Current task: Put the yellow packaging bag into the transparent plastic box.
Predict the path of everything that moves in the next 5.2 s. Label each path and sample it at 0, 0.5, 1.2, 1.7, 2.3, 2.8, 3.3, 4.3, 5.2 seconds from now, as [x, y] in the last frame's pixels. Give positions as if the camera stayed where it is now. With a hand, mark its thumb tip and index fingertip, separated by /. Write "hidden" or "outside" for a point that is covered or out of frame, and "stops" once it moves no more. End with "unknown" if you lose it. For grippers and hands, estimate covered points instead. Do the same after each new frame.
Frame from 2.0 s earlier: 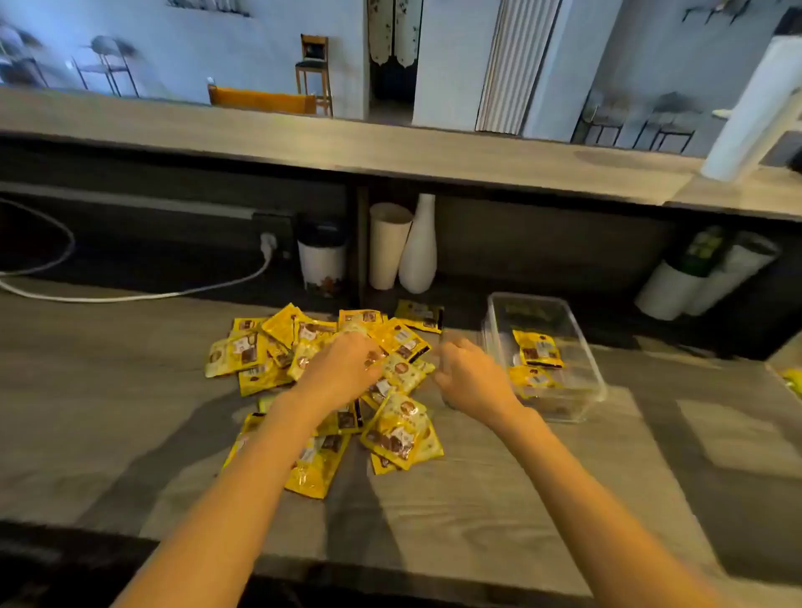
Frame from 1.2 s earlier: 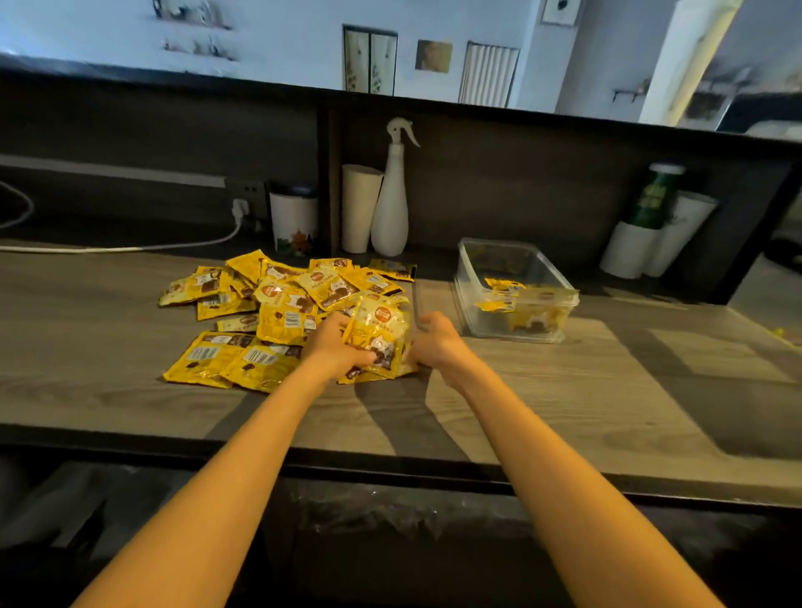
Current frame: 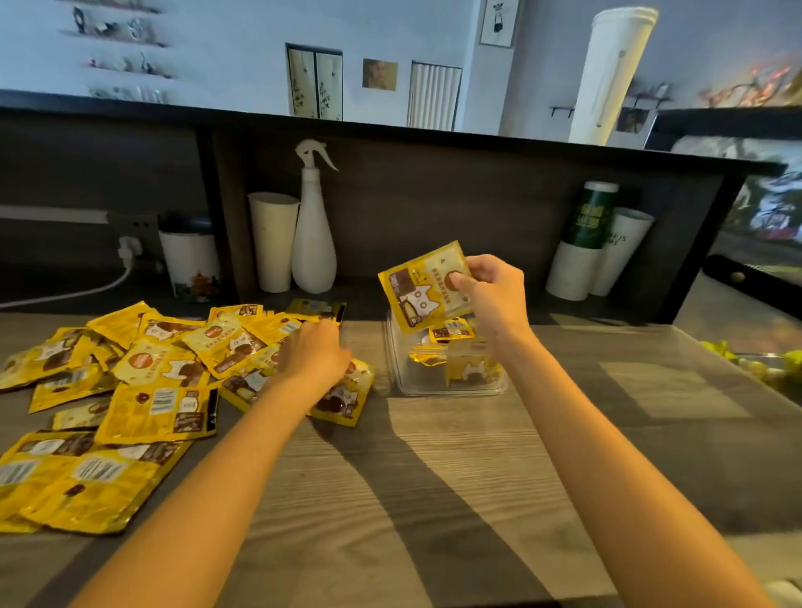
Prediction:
yellow packaging bag: [426, 287] [482, 309] [471, 317] [474, 310] [479, 301] [484, 294] [470, 319] [482, 317] [483, 295]
yellow packaging bag: [429, 355] [426, 352] [422, 348] [439, 342] [447, 332] [446, 326] [441, 336] [453, 294] [439, 330]
left hand: [342, 345]/[331, 342] [455, 361]/[453, 362] [431, 348]/[426, 340] [427, 346]/[427, 334] [440, 378]/[448, 341] [442, 332]/[443, 334] [442, 341]/[439, 341] [447, 299]/[435, 276] [453, 314]/[456, 311]
right hand: [452, 273]/[450, 266] [497, 289]/[488, 285] [483, 300]/[467, 296] [493, 287]/[478, 280] [502, 282]/[489, 273] [503, 279]/[490, 269] [482, 306]/[461, 305] [482, 290]/[476, 291] [510, 291]/[498, 259]

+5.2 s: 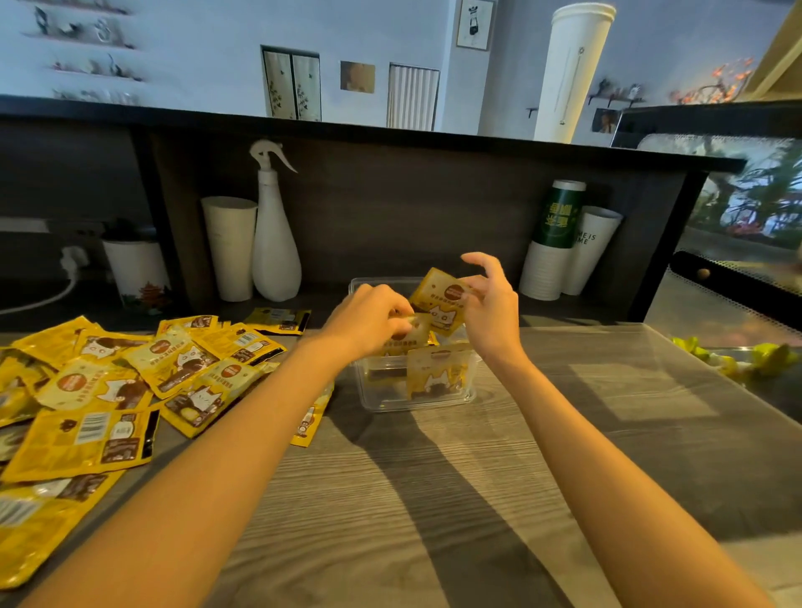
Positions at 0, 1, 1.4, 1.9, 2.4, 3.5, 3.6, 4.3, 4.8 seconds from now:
yellow packaging bag: [441, 301] [425, 354] [425, 355] hidden hidden hidden hidden hidden hidden
yellow packaging bag: [312, 415] [312, 415] [312, 415] [312, 415] [291, 420] [369, 289] [381, 294] [370, 321] [374, 334]
yellow packaging bag: [399, 338] [377, 359] [377, 362] hidden hidden hidden hidden hidden hidden
left hand: [413, 321]/[417, 317] [399, 361]/[402, 337] [399, 364]/[401, 347] [306, 327]/[309, 328] [306, 418]/[277, 375] [382, 288]/[381, 271] [391, 291]/[390, 280] [387, 329]/[375, 338] [386, 327]/[387, 349]
right hand: [473, 295]/[459, 262] [432, 323]/[416, 322] [432, 321]/[416, 336] [404, 317]/[395, 305] [360, 350]/[347, 322] [442, 292]/[431, 277] [441, 293]/[430, 280] [428, 309]/[413, 305] [414, 340]/[399, 328]

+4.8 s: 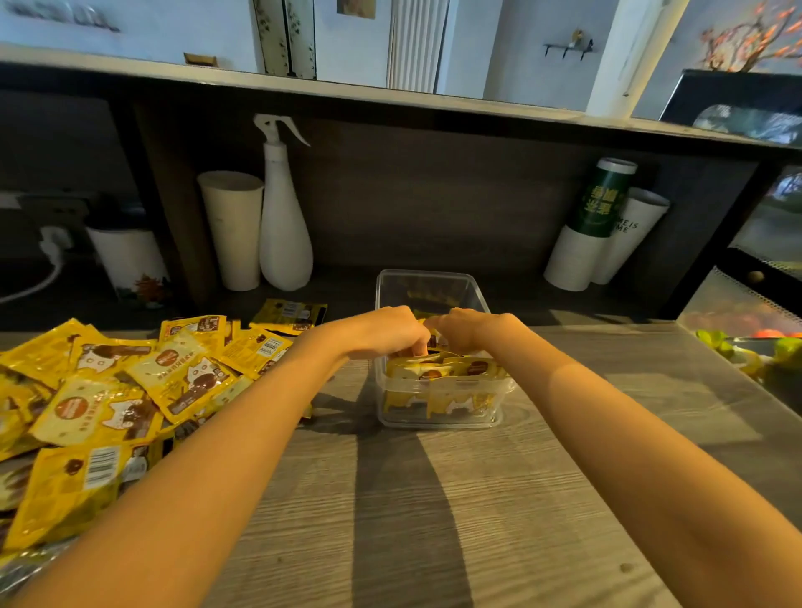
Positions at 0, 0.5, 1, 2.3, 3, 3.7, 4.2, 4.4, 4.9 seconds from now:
transparent plastic box: [436, 353] [436, 372] [415, 462] [407, 537] stops
yellow packaging bag: [417, 372] [426, 402] hidden hidden hidden hidden hidden hidden hidden
yellow packaging bag: [436, 343] [433, 358] [413, 419] [429, 475] [424, 437] [445, 539] [445, 576] [442, 572] hidden
left hand: [422, 349]/[420, 369] [418, 420]/[415, 408] [380, 532]/[394, 506] [403, 459]/[412, 451] [373, 398]/[369, 388] [425, 516]/[421, 502] [421, 474]/[424, 521] [419, 467]/[425, 494] [76, 480]/[98, 490]
right hand: [442, 347]/[424, 329] [444, 353]/[442, 351] [422, 422]/[407, 400] [429, 421]/[414, 417] [460, 426]/[443, 409] [470, 481]/[450, 485] [458, 493]/[490, 544] [449, 485]/[470, 545] [221, 471]/[212, 441]

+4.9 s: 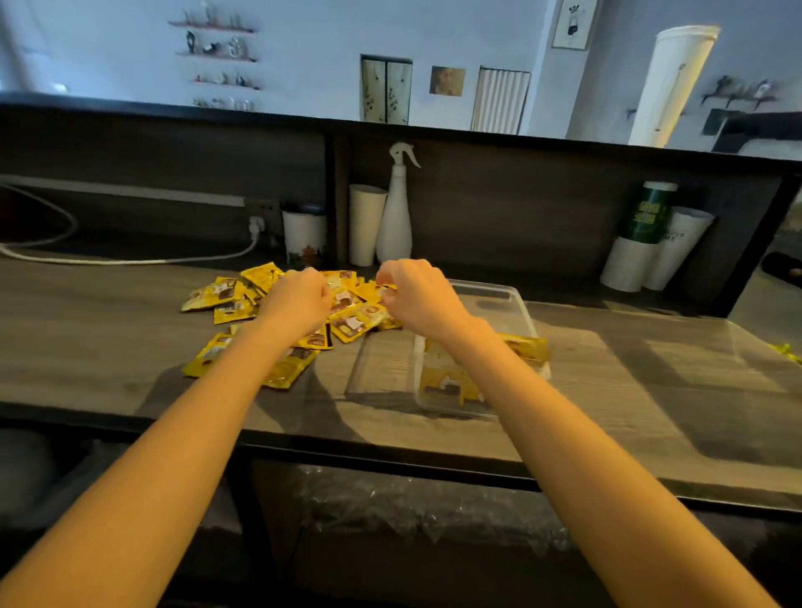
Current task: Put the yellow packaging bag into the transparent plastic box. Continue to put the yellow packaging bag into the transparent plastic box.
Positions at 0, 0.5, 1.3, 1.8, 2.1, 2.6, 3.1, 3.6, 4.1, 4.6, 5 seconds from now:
yellow packaging bag: [286, 366] [277, 362] [281, 341] [285, 272] [379, 248] [467, 262] [477, 278] [458, 332] [458, 339] stops
yellow packaging bag: [313, 336] [291, 328] [303, 336] [336, 262] [436, 239] [532, 275] [537, 283] [525, 285] [498, 304] [502, 340] [501, 346]
left hand: [319, 291]/[321, 306] [277, 364]/[260, 337] [266, 358]/[276, 344] [289, 266]/[297, 268] [370, 226]/[382, 221] [454, 288]/[450, 253] [464, 267]/[458, 253] [473, 334]/[477, 337] [483, 321]/[468, 342] [475, 363]/[479, 336] [477, 368]/[477, 352]
right hand: [389, 287]/[381, 282] [317, 347]/[307, 317] [314, 343]/[320, 336] [344, 262]/[347, 274] [437, 242]/[442, 235] [539, 274]/[538, 266] [543, 279]/[548, 270] [538, 277]/[542, 268] [509, 307]/[506, 292] [506, 321]/[490, 326] [499, 320]/[496, 349]

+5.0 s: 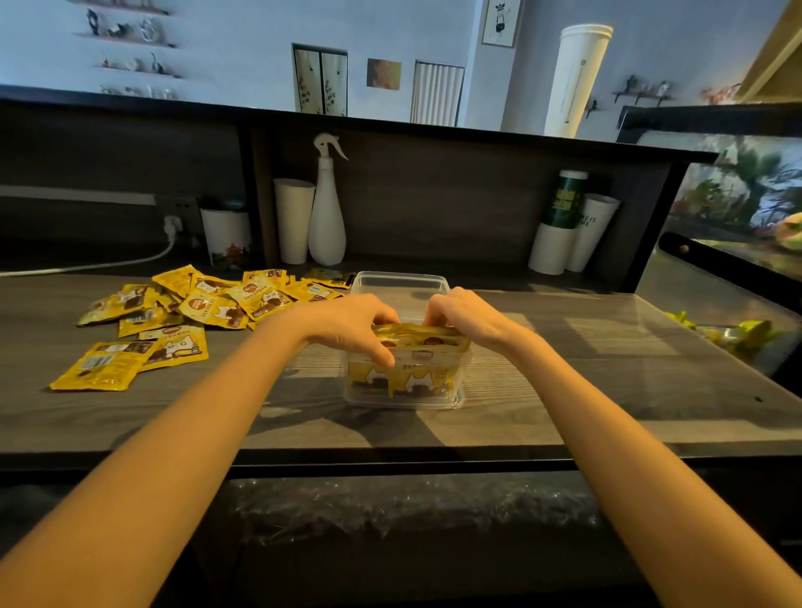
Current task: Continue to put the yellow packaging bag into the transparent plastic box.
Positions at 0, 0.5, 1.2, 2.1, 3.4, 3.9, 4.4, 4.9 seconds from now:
yellow packaging bag: [102, 365] [102, 365] [91, 365] [168, 323] [319, 261] [383, 306] [380, 333] [384, 327]
yellow packaging bag: [279, 321] [279, 321] [279, 317] [258, 347] [389, 242] [447, 291] [431, 296] [426, 323]
left hand: [400, 359]/[401, 343] [329, 284]/[341, 278] [157, 355]/[128, 354] [142, 314]/[140, 293] [319, 226]/[310, 254] [383, 279]/[397, 284] [399, 317]/[385, 336] [397, 308]/[401, 313]
right hand: [422, 310]/[420, 338] [390, 262]/[379, 274] [239, 342]/[257, 333] [246, 353]/[287, 319] [386, 223]/[382, 226] [450, 281]/[453, 265] [432, 282]/[442, 283] [427, 307]/[416, 312]

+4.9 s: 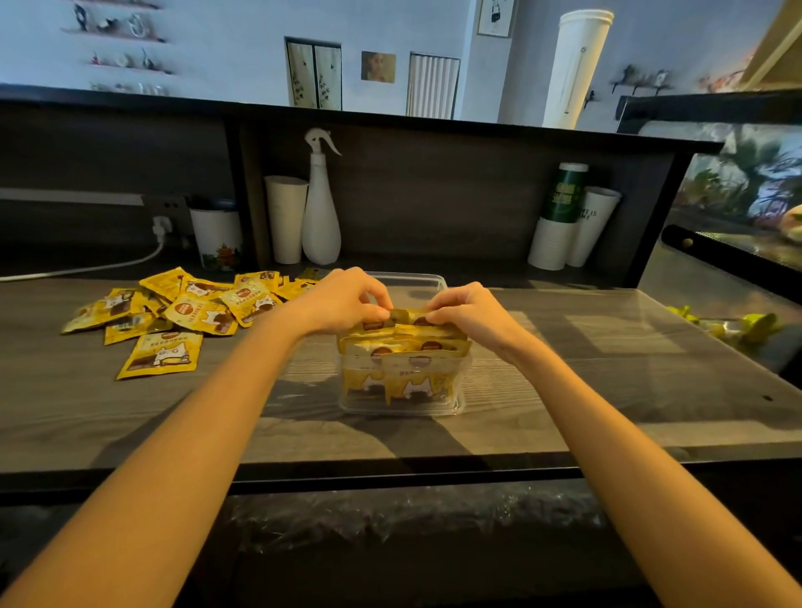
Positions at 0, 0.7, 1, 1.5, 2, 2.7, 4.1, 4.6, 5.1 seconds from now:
yellow packaging bag: [162, 353] [162, 353] [162, 353] [162, 353] [160, 356] [119, 349] [376, 298] [374, 324] [375, 327]
yellow packaging bag: [200, 316] [200, 316] [200, 316] [200, 316] [200, 316] [201, 328] [432, 271] [423, 294] [420, 322]
left hand: [392, 312]/[398, 316] [389, 311]/[391, 331] [333, 274]/[346, 290] [137, 342]/[145, 351] [155, 332]/[139, 336] [113, 319]/[107, 312] [372, 278]/[374, 267] [361, 310]/[391, 310] [377, 313]/[389, 324]
right hand: [424, 310]/[413, 314] [426, 308]/[413, 328] [384, 275]/[377, 292] [218, 340]/[211, 335] [198, 351]/[197, 359] [189, 330]/[205, 305] [437, 246]/[432, 253] [432, 280]/[424, 277] [432, 313]/[418, 325]

